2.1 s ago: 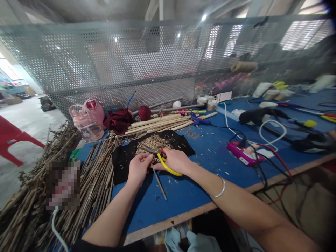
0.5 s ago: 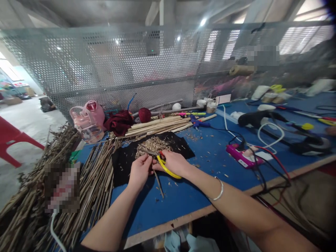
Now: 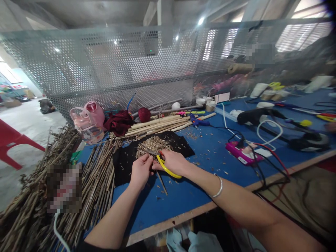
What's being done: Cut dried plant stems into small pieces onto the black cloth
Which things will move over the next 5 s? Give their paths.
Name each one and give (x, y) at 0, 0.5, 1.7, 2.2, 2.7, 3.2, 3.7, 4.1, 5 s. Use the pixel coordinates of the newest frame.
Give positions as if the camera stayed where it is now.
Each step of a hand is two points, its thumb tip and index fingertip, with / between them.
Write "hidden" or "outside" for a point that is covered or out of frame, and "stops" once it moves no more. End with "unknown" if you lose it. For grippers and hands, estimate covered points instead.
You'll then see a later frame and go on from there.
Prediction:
left hand: (155, 156)/(156, 160) (155, 155)/(156, 158) (155, 156)/(155, 155) (154, 156)/(154, 155) (150, 153)/(152, 155) (153, 155)/(155, 157) (154, 155)/(155, 158) stops

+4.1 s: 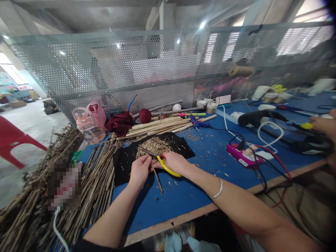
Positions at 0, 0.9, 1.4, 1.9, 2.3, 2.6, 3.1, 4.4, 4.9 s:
dried plant stem: (158, 178) (158, 174) (159, 176) (157, 177) (157, 173) stops
left hand: (154, 155)/(155, 159) (155, 155)/(156, 160) (154, 156)/(156, 160) (154, 156)/(154, 163) (155, 156)/(154, 151) (155, 156)/(156, 158) stops

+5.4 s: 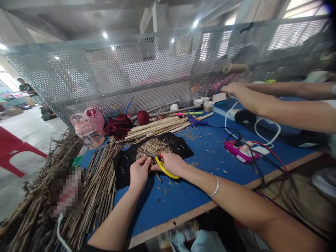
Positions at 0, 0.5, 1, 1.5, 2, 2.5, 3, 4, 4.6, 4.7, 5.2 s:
dried plant stem: (157, 174) (157, 175) (156, 173) (158, 175) (157, 175) (157, 173) (156, 173) (157, 174) (152, 165) stops

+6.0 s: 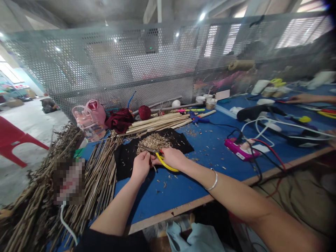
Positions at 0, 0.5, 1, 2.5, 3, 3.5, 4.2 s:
dried plant stem: (154, 167) (149, 159) (151, 156) (154, 164) (152, 158) stops
left hand: (153, 151)/(154, 158) (146, 147)/(150, 151) (152, 150)/(150, 151) (151, 151)/(152, 153) (154, 151)/(155, 152) (155, 151)/(158, 151) (154, 152)/(156, 155)

